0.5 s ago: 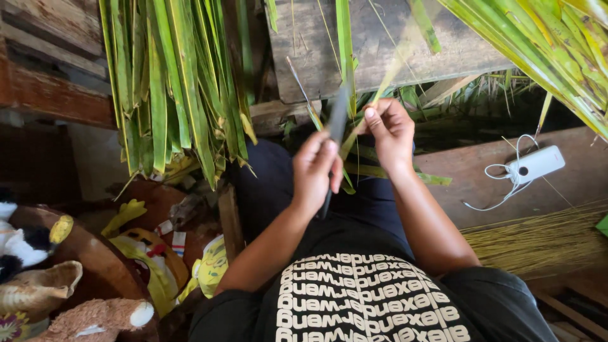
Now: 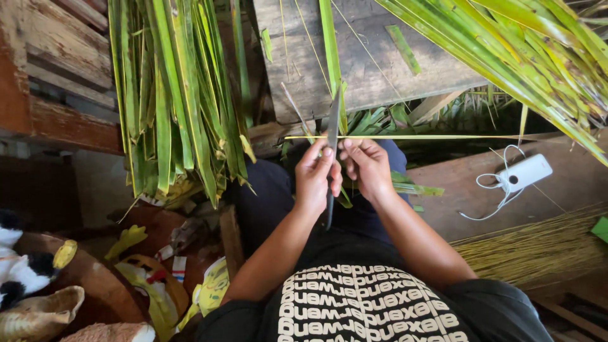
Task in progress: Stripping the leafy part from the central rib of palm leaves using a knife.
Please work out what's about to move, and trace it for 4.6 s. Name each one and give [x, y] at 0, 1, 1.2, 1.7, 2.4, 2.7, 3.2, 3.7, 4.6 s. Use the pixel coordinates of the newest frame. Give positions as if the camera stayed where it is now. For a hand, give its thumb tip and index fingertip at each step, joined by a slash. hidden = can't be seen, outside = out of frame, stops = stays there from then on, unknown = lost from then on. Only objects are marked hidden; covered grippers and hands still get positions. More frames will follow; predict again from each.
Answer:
knife with dark handle: [333, 144] [313, 143] [313, 142] [320, 148] [330, 158] [306, 144] [324, 149] [314, 143] [312, 145]
thin palm leaf rib: [418, 137] [352, 190] [351, 188] [356, 168] [352, 167] [356, 170] [356, 168] [358, 169] [362, 170]
left hand: [329, 150]/[327, 134] [308, 142]/[306, 127] [308, 142]/[305, 127] [315, 149]/[314, 134] [324, 154]/[324, 140] [303, 142]/[300, 126] [322, 148]/[318, 128] [311, 141]/[300, 118] [310, 143]/[301, 119]
right hand: [350, 140]/[343, 144] [331, 158]/[328, 154] [328, 160]/[327, 155] [336, 152]/[334, 151] [339, 154]/[337, 152] [340, 157]/[337, 154] [335, 151]/[331, 149] [340, 149]/[336, 146] [341, 153]/[338, 148]

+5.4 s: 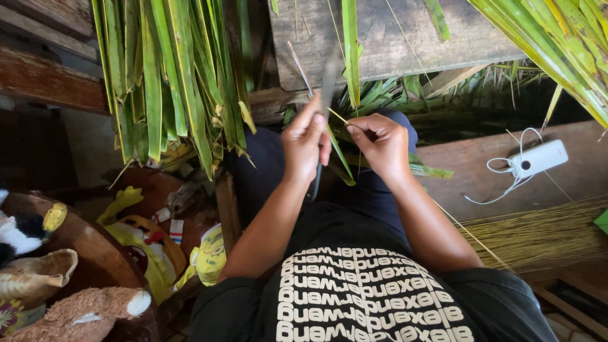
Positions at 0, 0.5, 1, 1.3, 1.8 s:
knife with dark handle: [323, 115] [339, 128] [326, 118] [327, 115] [339, 124]
left hand: [320, 117]/[314, 93] [337, 128]/[333, 103] [323, 114]/[323, 98] [324, 111]/[323, 99] [338, 123]/[332, 98]

